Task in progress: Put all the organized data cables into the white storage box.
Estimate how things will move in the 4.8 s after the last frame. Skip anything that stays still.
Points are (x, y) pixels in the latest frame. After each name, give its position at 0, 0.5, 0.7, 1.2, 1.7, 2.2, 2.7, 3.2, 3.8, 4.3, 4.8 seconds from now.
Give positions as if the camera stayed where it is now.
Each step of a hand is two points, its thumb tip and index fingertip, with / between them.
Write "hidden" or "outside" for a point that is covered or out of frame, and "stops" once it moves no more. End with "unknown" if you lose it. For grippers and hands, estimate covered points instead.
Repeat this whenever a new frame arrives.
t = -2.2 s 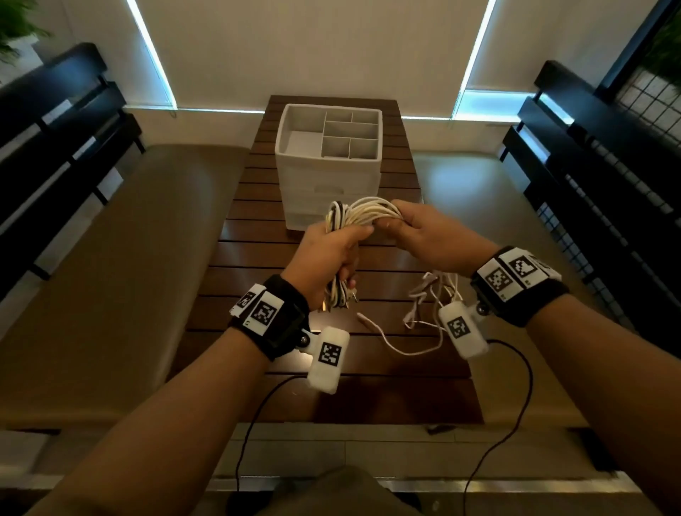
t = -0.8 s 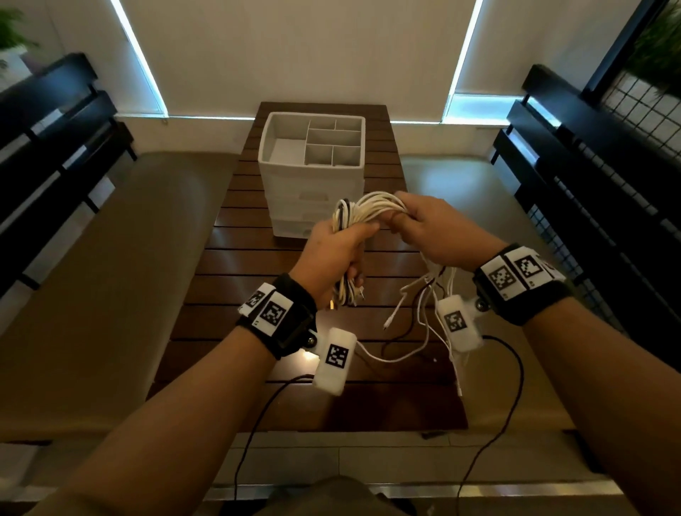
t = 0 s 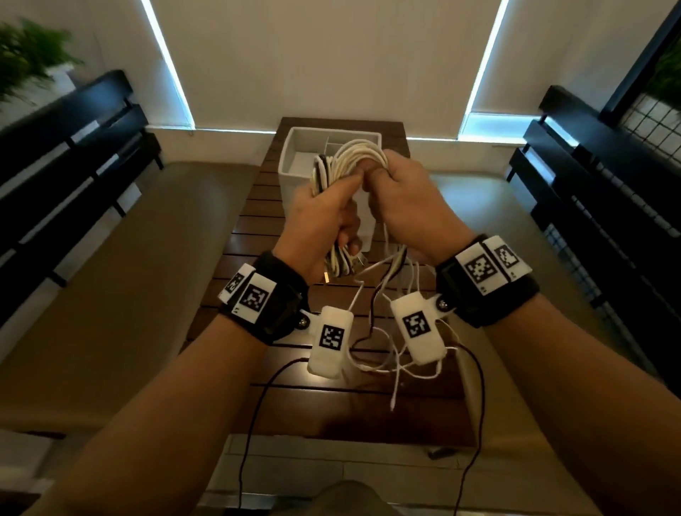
bundle of white and black data cables: (340, 200) (307, 221) (304, 219) (294, 224) (287, 219) (278, 224) (274, 227) (297, 240) stops
left hand: (359, 178)/(353, 200) (318, 189)/(326, 206) (330, 197)/(327, 215) (326, 222)/(320, 225) (314, 210)/(319, 217) (303, 220)/(304, 210) (300, 221)/(308, 206) (334, 241)/(323, 234) (336, 239)/(335, 226) (333, 243)/(326, 240) (332, 240)/(328, 223)
right hand: (365, 163)/(355, 181) (324, 186)/(309, 202) (329, 173)/(289, 202) (307, 181)/(287, 193) (307, 153)/(278, 156) (307, 199)/(294, 187) (296, 208)/(286, 189) (314, 147)/(292, 166) (270, 127)/(267, 188) (286, 152)/(291, 190) (273, 146)/(271, 200)

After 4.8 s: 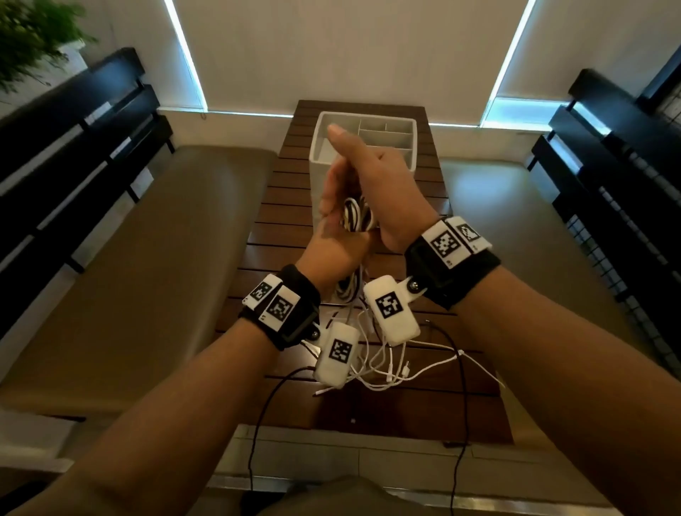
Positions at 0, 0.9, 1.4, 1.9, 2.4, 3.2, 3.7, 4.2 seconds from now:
bundle of white and black data cables: (354, 236) (343, 215) (338, 212) (331, 200) (291, 197) (307, 228) (331, 231) (318, 229)
left hand: (381, 235)/(380, 217) (382, 192)/(365, 214) (376, 198)/(354, 218) (365, 178)/(347, 191) (321, 161)/(306, 180) (344, 213)/(328, 224) (362, 226)/(359, 220) (344, 239)/(342, 229)
right hand: (334, 134)/(327, 193) (327, 267)/(320, 238) (320, 287)/(323, 276) (316, 272)/(318, 248) (368, 293)/(370, 312) (364, 252)/(372, 257) (355, 225)/(356, 232) (349, 225)/(362, 224)

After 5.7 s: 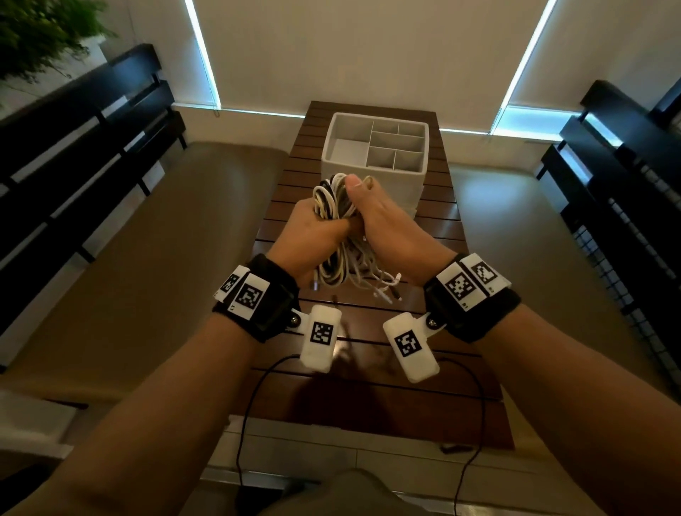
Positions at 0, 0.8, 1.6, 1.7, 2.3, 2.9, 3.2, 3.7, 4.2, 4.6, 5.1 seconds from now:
bundle of white and black data cables: (340, 229) (366, 246) (350, 210) (354, 207) (371, 211) (360, 215) (352, 225) (333, 233) (347, 242) (357, 245) (338, 223)
left hand: (356, 224)/(364, 218) (396, 251)/(397, 217) (376, 204)/(379, 198) (382, 201)/(375, 202) (407, 205)/(394, 211) (392, 202)/(377, 208) (385, 206)/(369, 213) (369, 218)/(352, 223) (380, 218)/(382, 227) (384, 228)/(389, 228) (359, 210)/(359, 206)
right hand: (350, 177)/(338, 196) (343, 135)/(346, 196) (353, 204)/(360, 191) (347, 234)/(344, 210) (349, 271)/(353, 266) (356, 282)/(353, 258) (377, 297)/(374, 298) (384, 308)/(380, 309) (375, 262)/(363, 249) (373, 262)/(373, 213) (361, 226)/(366, 194)

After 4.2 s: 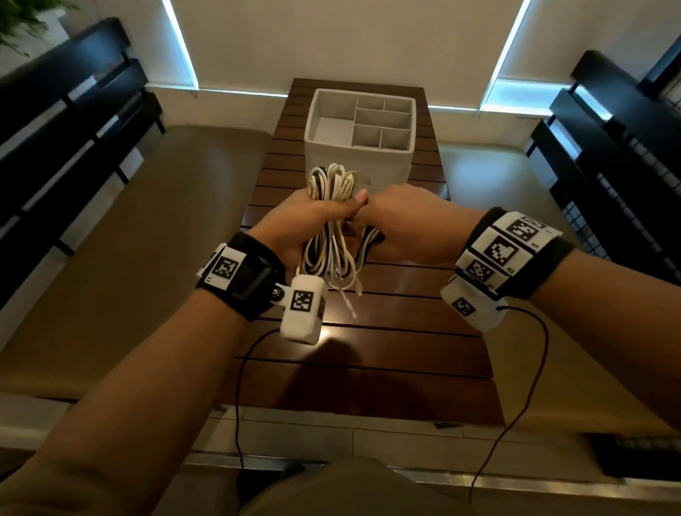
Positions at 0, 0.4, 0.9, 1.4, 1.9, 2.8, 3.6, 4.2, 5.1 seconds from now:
bundle of white and black data cables: (332, 226) (342, 228) (321, 206) (333, 206) (328, 204) (352, 227) (341, 196) (339, 179) (344, 190)
left hand: (366, 199)/(368, 209) (370, 210)/(375, 210) (343, 191)/(343, 188) (358, 193)/(355, 185) (357, 190)/(355, 182) (385, 230)/(387, 199) (368, 187)/(370, 175) (372, 176)/(364, 173) (371, 187)/(362, 185)
right hand: (362, 246)/(350, 233) (360, 246)/(359, 194) (345, 209)/(350, 175) (361, 191)/(343, 202) (339, 210)/(334, 181) (331, 117)/(327, 172) (353, 155)/(353, 155) (320, 239)/(323, 230) (321, 249)/(322, 225)

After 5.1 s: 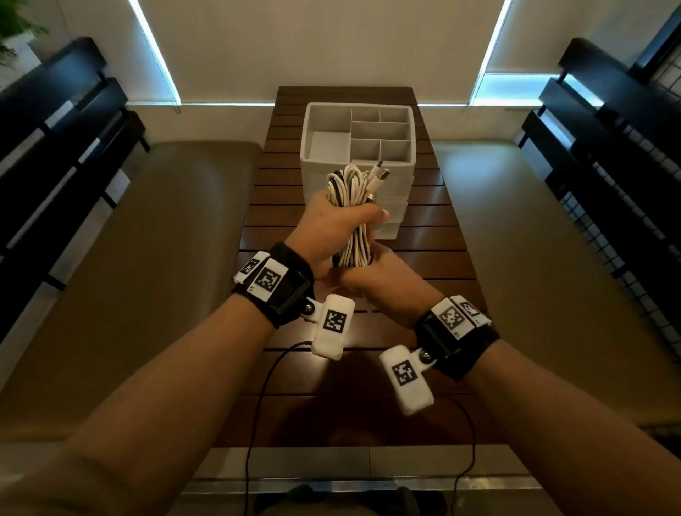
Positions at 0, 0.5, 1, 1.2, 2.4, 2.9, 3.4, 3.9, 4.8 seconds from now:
bundle of white and black data cables: (351, 220) (356, 270) (349, 270) (335, 248) (299, 254) (288, 228) (293, 219) (287, 211) (378, 255)
white storage box: (358, 166) (358, 166) (358, 166) (358, 166) (361, 197) (361, 199) (366, 195) (361, 187) (361, 187)
translucent storage box drawer: hidden (325, 222) (325, 222) (325, 222) (325, 222) (325, 222) (356, 255) (359, 264) (355, 251)
left hand: (380, 216)/(371, 214) (389, 268)/(389, 238) (380, 271)/(384, 233) (354, 233)/(350, 225) (319, 241)/(306, 208) (306, 199)/(297, 197) (317, 198)/(307, 195) (312, 192)/(300, 188) (402, 279)/(386, 239)
right hand: (332, 284)/(329, 256) (338, 172)/(338, 211) (346, 185)/(347, 217) (366, 169)/(354, 186) (422, 205)/(407, 197) (364, 267)/(358, 271) (361, 246)/(355, 256) (361, 284)/(353, 292) (368, 281)/(355, 285)

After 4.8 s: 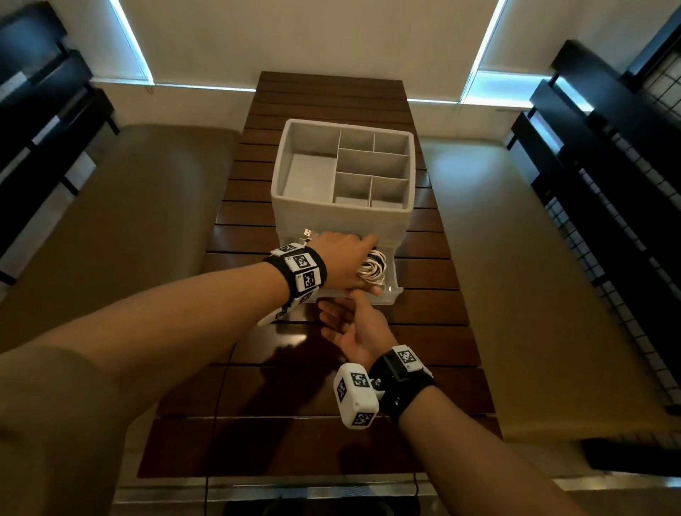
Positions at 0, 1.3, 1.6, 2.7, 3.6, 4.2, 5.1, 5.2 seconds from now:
bundle of white and black data cables: (356, 264) (343, 254) (334, 259) (332, 245) (334, 252) (326, 247) (338, 238) (338, 238)
white storage box: (343, 198) (343, 198) (343, 198) (343, 198) (343, 198) (343, 198) (331, 179) (334, 180)
translucent storage box drawer: (346, 282) (346, 282) (346, 282) (346, 282) (346, 282) (309, 252) (321, 243) (324, 243)
left hand: (381, 293)/(366, 248) (299, 200)/(312, 198) (303, 196)/(313, 196) (336, 301)/(338, 248) (315, 278)/(312, 261) (297, 274)/(280, 204) (296, 264)/(276, 208) (298, 264)/(278, 207)
right hand: (344, 293)/(330, 297) (344, 266)/(328, 282) (352, 264)/(342, 251) (346, 275)/(333, 245) (369, 275)/(350, 268) (352, 268)/(323, 235) (370, 255)/(410, 207) (364, 264)/(391, 210)

